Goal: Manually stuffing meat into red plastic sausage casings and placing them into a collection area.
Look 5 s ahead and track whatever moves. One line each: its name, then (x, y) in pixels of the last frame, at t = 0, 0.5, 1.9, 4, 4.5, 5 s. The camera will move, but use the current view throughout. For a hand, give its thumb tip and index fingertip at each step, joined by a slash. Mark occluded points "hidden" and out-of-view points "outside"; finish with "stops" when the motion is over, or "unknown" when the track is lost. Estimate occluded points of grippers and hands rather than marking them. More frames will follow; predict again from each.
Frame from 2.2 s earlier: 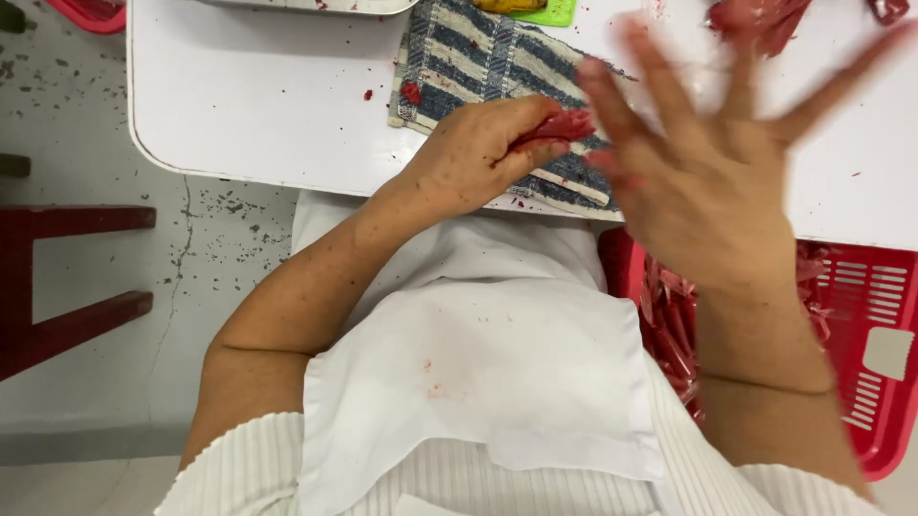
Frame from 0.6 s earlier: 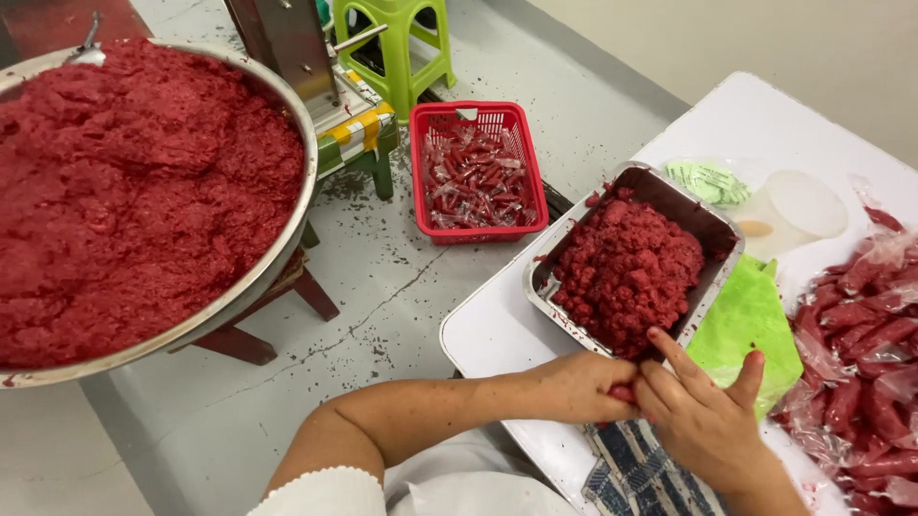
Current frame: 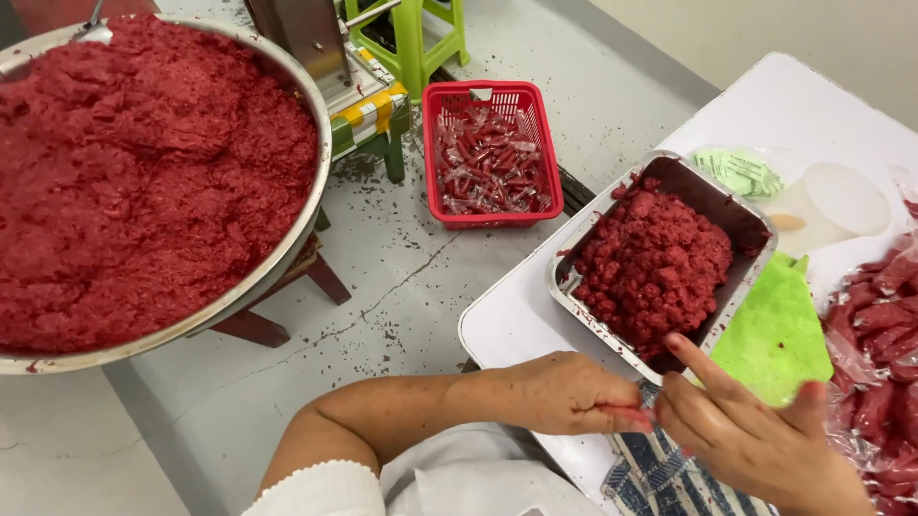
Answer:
red sausage in plastic casing: (625, 416) (510, 377) (754, 488) (770, 422) (650, 435) outside
left hand: (639, 426)/(608, 422) (520, 380)/(516, 398) (779, 466)/(773, 470) (744, 374)/(739, 390) (611, 444)/(606, 465) outside/(725, 511)

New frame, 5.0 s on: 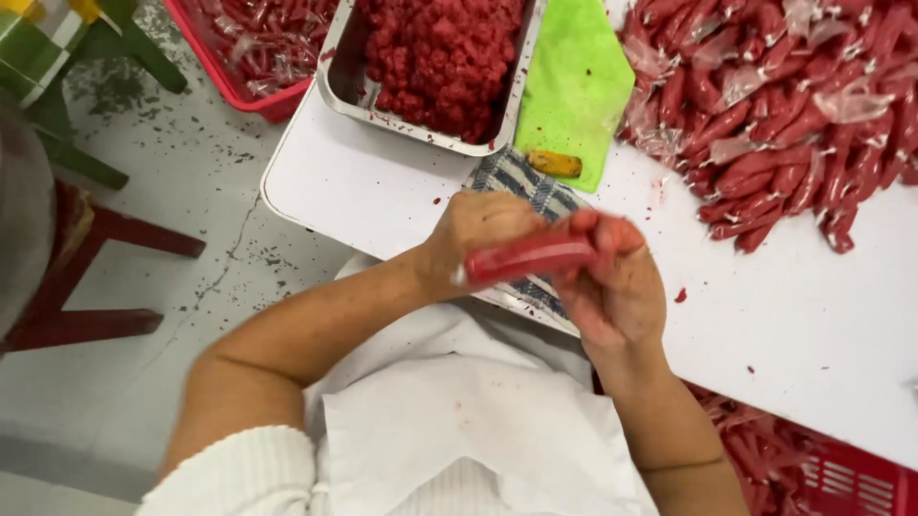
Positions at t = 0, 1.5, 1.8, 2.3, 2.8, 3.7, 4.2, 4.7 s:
red sausage in plastic casing: (528, 259) (531, 248) (537, 225) (577, 279) hidden hidden hidden hidden
red sausage in plastic casing: hidden hidden hidden hidden hidden (667, 195) (601, 182) (593, 167)
red sausage in plastic casing: hidden hidden hidden hidden hidden hidden (575, 234) (520, 285)
left hand: (541, 262)/(545, 243) (538, 258)/(523, 239) (537, 239)/(531, 189) (576, 270)/(588, 271) (635, 318)/(679, 307) (689, 231)/(689, 157) (626, 182)/(647, 162) (617, 183)/(591, 186)
right hand: (599, 254)/(598, 253) (537, 242)/(536, 228) (552, 228)/(571, 205) (570, 279)/(547, 253) (759, 390)/(767, 368) (693, 181)/(750, 148) (800, 177)/(862, 178) (648, 183)/(632, 191)

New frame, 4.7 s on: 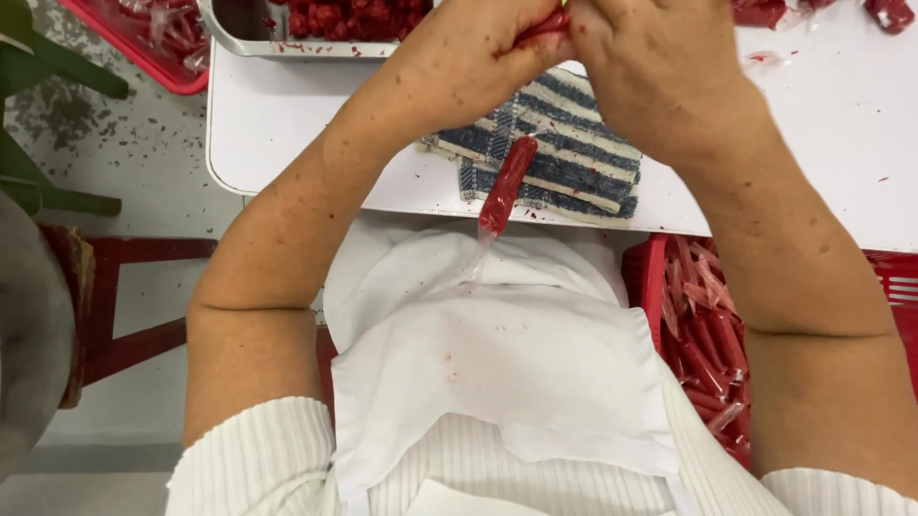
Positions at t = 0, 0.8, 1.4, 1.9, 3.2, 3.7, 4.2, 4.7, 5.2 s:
red sausage in plastic casing: (542, 27) (374, 248) (488, 127) (549, 127) (598, 106) (591, 98) (580, 152) (590, 116) (632, 210)
left hand: (572, 38)/(542, 52) (390, 242)/(388, 254) (476, 113)/(464, 40) (601, 32)/(622, 11) (627, 127)/(637, 123) (593, 137)/(587, 157) (595, 190)/(584, 135) (586, 131)/(572, 69) (626, 99)/(631, 114)

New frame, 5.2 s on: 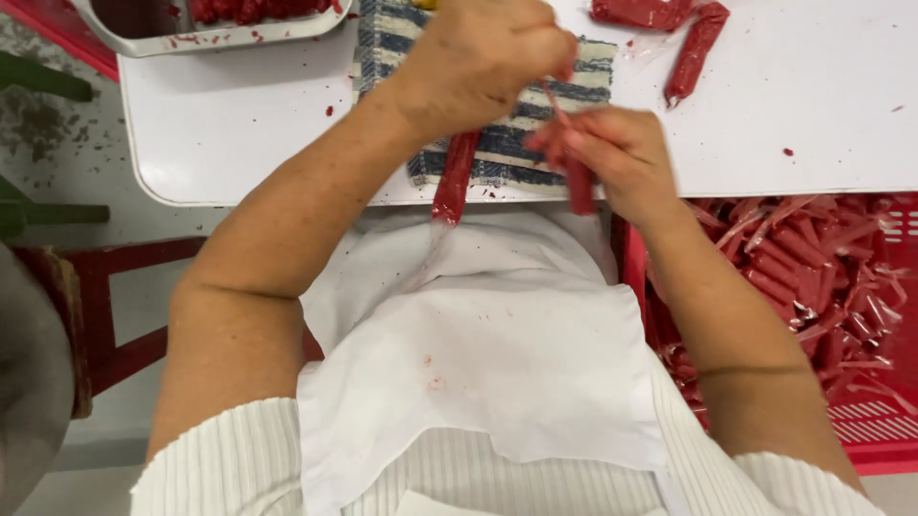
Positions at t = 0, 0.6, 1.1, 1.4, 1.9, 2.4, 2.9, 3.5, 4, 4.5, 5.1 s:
red sausage in plastic casing: (637, 10) outside (525, 88) (483, 119) (429, 133) (231, 208) (427, 50) (537, 98) (499, 199) (499, 55) (514, 110)
left hand: (555, 54)/(561, 71) outside (546, 100)/(497, 109) (510, 132)/(460, 140) (433, 152)/(398, 168) (246, 209)/(266, 212) (405, 58)/outside (361, 50)/(433, 65) (468, 152)/(493, 160) (517, 104)/(513, 133) (533, 141)/(500, 120)
right hand: (565, 135)/(547, 152) (632, 183)/(626, 140) (573, 113)/outside (530, 82)/(539, 105) (454, 94)/(490, 107) unknown

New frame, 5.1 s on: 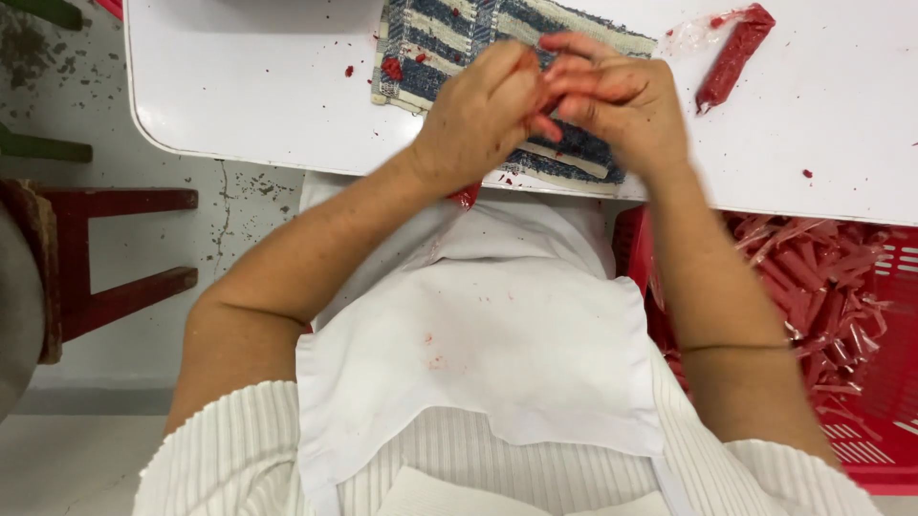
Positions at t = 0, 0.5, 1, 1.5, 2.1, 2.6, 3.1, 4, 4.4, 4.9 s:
red sausage in plastic casing: (466, 192) (466, 192) (466, 192) (466, 192) (466, 192) (466, 192) (485, 132) (513, 120) (476, 143) (415, 135)
red sausage in plastic casing: (548, 95) (559, 79) (546, 96) (525, 82) (535, 105) (817, 256) hidden hidden hidden hidden
left hand: (564, 129)/(532, 103) (558, 95)/(566, 42) (551, 77)/(551, 62) (535, 87)/(493, 100) (554, 38)/(562, 56) unknown
right hand: (560, 109)/(549, 82) (568, 85)/(569, 59) (548, 83)/(604, 41) (528, 91)/(529, 53) (542, 86)/(532, 116) (801, 260)/(794, 228) (575, 49)/(537, 82) (583, 156)/(628, 74) (496, 98)/(527, 131) (511, 68)/(510, 52)

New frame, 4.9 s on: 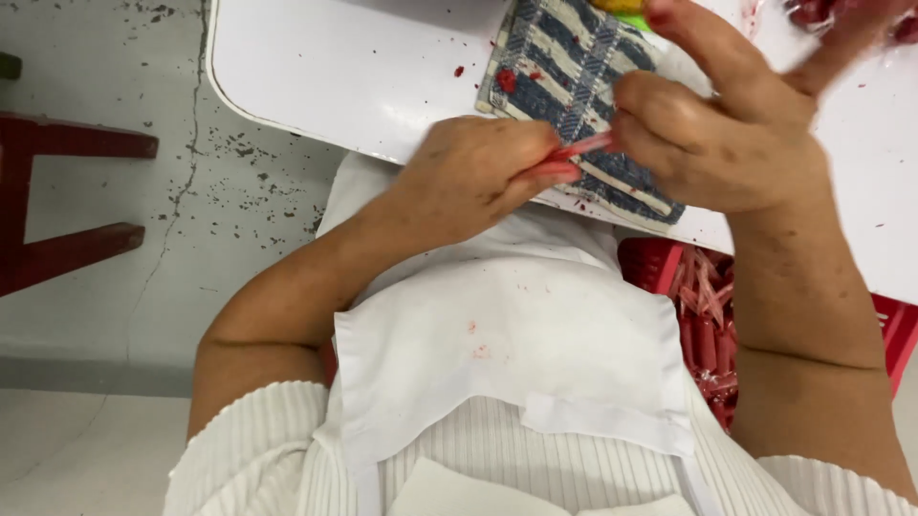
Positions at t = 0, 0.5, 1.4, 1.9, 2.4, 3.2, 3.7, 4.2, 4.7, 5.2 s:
red sausage in plastic casing: (545, 162) (454, 147) (784, 158) (637, 163) (736, 85) (693, 139) (740, 136) (744, 257) hidden hidden
red sausage in plastic casing: (781, 143) (781, 143) (781, 143) (781, 143) (781, 143) (781, 143) (781, 143) (781, 143) (767, 138) (807, 139)
left hand: (568, 179)/(524, 180) (490, 174)/(489, 177) (742, 122)/(742, 127) (557, 199)/(562, 214) (666, 142)/(655, 166) (652, 192)/(639, 146) (684, 125)/(683, 126) (700, 144)/(711, 160) (690, 181)/(711, 169) (674, 109)/(700, 54)

